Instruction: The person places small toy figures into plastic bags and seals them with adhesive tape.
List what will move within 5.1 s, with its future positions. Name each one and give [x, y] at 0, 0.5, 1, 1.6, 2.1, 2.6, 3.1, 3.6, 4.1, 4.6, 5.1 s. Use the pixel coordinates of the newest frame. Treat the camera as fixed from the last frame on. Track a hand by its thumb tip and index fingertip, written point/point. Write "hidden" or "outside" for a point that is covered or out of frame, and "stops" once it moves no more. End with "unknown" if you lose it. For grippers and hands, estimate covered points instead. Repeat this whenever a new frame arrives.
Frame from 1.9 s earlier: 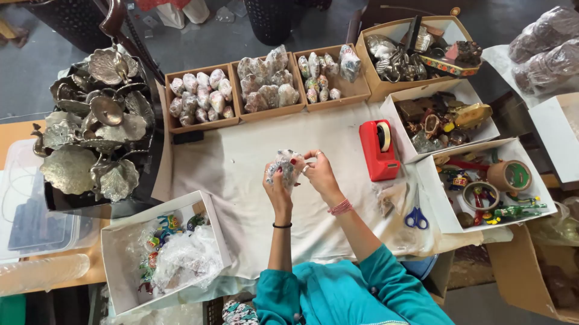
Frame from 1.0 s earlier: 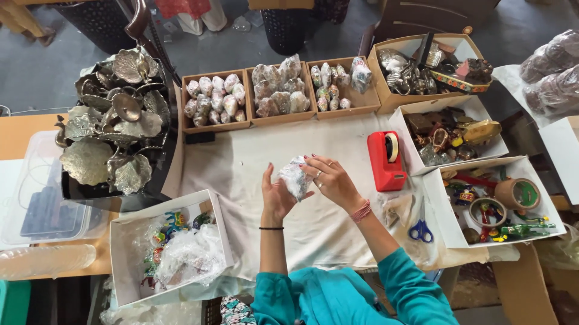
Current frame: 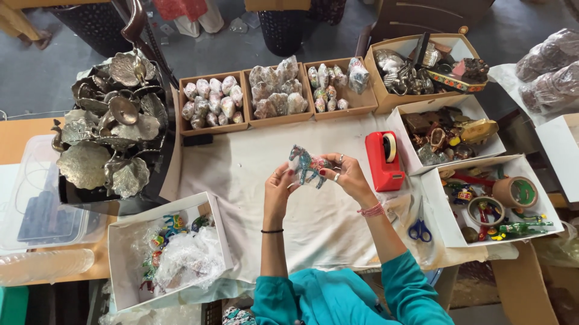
plastic-wrapped teal horse figurine: [308, 167] [307, 163] [300, 163] [296, 167] [309, 157] [320, 163] [323, 161] [332, 156] [351, 57] [345, 64] [345, 69]
left hand: [289, 171]/[291, 164] [277, 167]/[292, 160] [273, 167]/[287, 156] [260, 168]/[290, 150] [268, 174]/[278, 154] [327, 185]/[315, 154] [323, 170]/[322, 158] [328, 164]/[313, 146] [321, 195]/[305, 179] stops
right hand: [322, 171]/[319, 158] [321, 166]/[317, 153] [312, 165]/[316, 147] [328, 162]/[322, 157] [320, 166]/[316, 154] [329, 162]/[322, 150] [339, 162]/[348, 140] [343, 145]/[339, 148] [352, 62]/[357, 51] [344, 71]/[350, 63] [352, 78]/[358, 62]

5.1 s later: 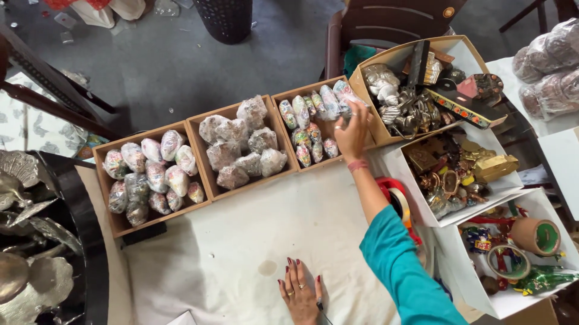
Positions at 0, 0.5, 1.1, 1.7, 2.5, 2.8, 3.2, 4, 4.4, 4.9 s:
dark blue painted figurine: [479, 240] [479, 240] [479, 240] [479, 240] [479, 240] [479, 240] [479, 240] [479, 240] [479, 240] [469, 218]
left hand: [317, 276]/[298, 262] [318, 277]/[298, 262] [318, 277]/[298, 262] [318, 276]/[298, 262] [318, 276]/[298, 261] [318, 278]/[299, 262] [319, 278]/[300, 262] outside/[346, 315] outside unknown
right hand: [341, 119]/[348, 100] [347, 116]/[357, 99] [344, 113]/[353, 98] [335, 116]/[339, 108] [325, 131]/[330, 120] [323, 132]/[325, 114] [335, 127]/[335, 120] outside [425, 296]/[422, 289] [463, 225]/[484, 216]

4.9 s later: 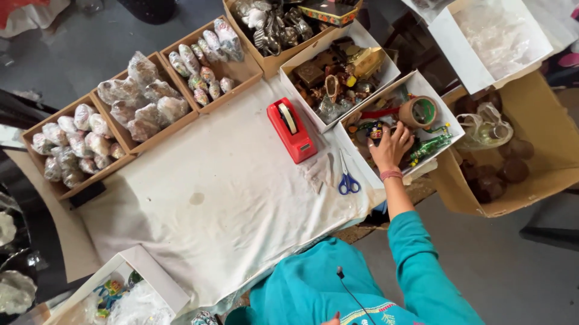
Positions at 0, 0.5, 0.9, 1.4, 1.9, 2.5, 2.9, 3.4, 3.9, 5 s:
dark blue painted figurine: [376, 133] [378, 134] [272, 176] [192, 212] [185, 199] [174, 204] [171, 206] [174, 207] [185, 208] [186, 210]
small white wiping cloth: [316, 173] [316, 173] [316, 173] [304, 159] [305, 176] [189, 188] [196, 187] [188, 183] [170, 208] [172, 200]
right hand: [370, 140]/[384, 127] [375, 134]/[386, 128] [280, 177]/[271, 161] [289, 170]/[290, 159] [303, 181]/[299, 172] [186, 201]/[166, 189] [194, 195]/[177, 184] [181, 189]/[171, 181] [174, 224]/[155, 216] [177, 222]/[153, 212]

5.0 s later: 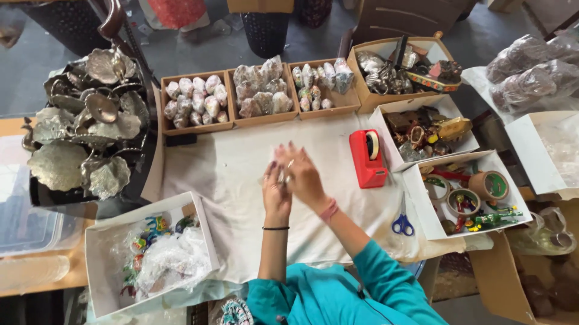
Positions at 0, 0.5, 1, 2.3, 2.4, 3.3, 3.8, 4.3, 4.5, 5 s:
dark blue painted figurine: [280, 174] [274, 168] [278, 169] [277, 163] [272, 162] [279, 166] [277, 168] [268, 171] [269, 174] [278, 176]
small white wiping cloth: [279, 158] [276, 156] [281, 157] [289, 158] [287, 161] [295, 163] [279, 163] [283, 175] [280, 162] [290, 169]
left hand: [273, 169]/[271, 161] [273, 166]/[271, 158] [274, 167]/[271, 157] [268, 164]/[267, 155] [266, 163]/[266, 154] [274, 165]/[271, 154] [267, 167]/[271, 155] [255, 166]/[260, 163] [261, 166]/[266, 164] [270, 168]/[265, 164]
right hand: [286, 170]/[276, 154] [286, 168]/[279, 148] [286, 164]/[283, 152] [294, 156]/[291, 151] [291, 159]/[291, 153] [297, 159]/[298, 156] [286, 169]/[280, 158] [292, 173]/[283, 161] [294, 168]/[287, 155] [292, 168]/[291, 162]

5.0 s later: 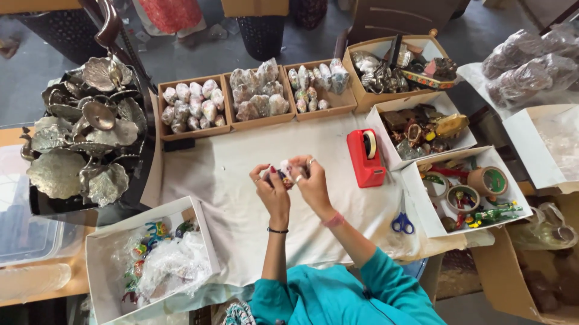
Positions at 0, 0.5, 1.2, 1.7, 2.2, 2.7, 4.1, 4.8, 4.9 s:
small white wiping cloth: [289, 170] [284, 169] [300, 158] [284, 180] [290, 168] [294, 173] [286, 179] [293, 170] [292, 181]
left hand: [269, 169]/[265, 166] [269, 170]/[262, 164] [262, 167]/[269, 161] [255, 170]/[269, 172] [258, 168]/[264, 166] [263, 173]/[264, 165] [268, 165]/[275, 161] [274, 164]/[286, 158] [271, 165]/[283, 159]
right hand: [291, 169]/[290, 163] [288, 168]/[285, 162] [302, 162]/[299, 155] [283, 178]/[280, 173] [293, 172]/[291, 163] [285, 171]/[295, 166] [292, 177]/[289, 169] [301, 164]/[300, 157] [296, 171]/[292, 166]

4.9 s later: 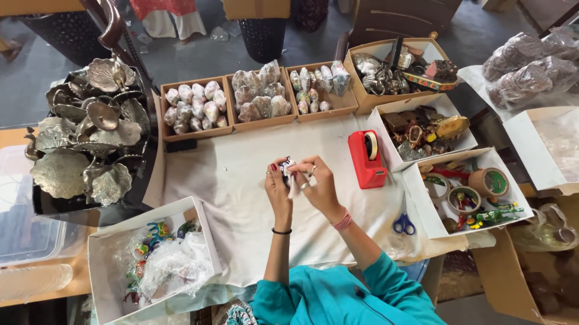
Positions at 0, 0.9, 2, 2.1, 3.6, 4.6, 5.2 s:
dark blue painted figurine: [286, 171] [291, 177] [285, 174] [283, 173] [279, 177] [276, 171] [270, 180]
small white wiping cloth: [295, 181] [291, 167] [294, 174] [292, 173] [282, 160] [283, 162] [263, 179]
left hand: [274, 165]/[286, 159] [287, 172]/[279, 165] [278, 171]/[282, 165] [275, 169]/[280, 164] [274, 173]/[269, 165] [274, 173]/[269, 163] [255, 177]/[269, 164]
right hand: [299, 171]/[295, 166] [299, 165]/[296, 160] [298, 186]/[291, 177] [298, 186]/[293, 178] [293, 180]/[283, 165] [293, 175]/[286, 157] [276, 201]/[267, 184]

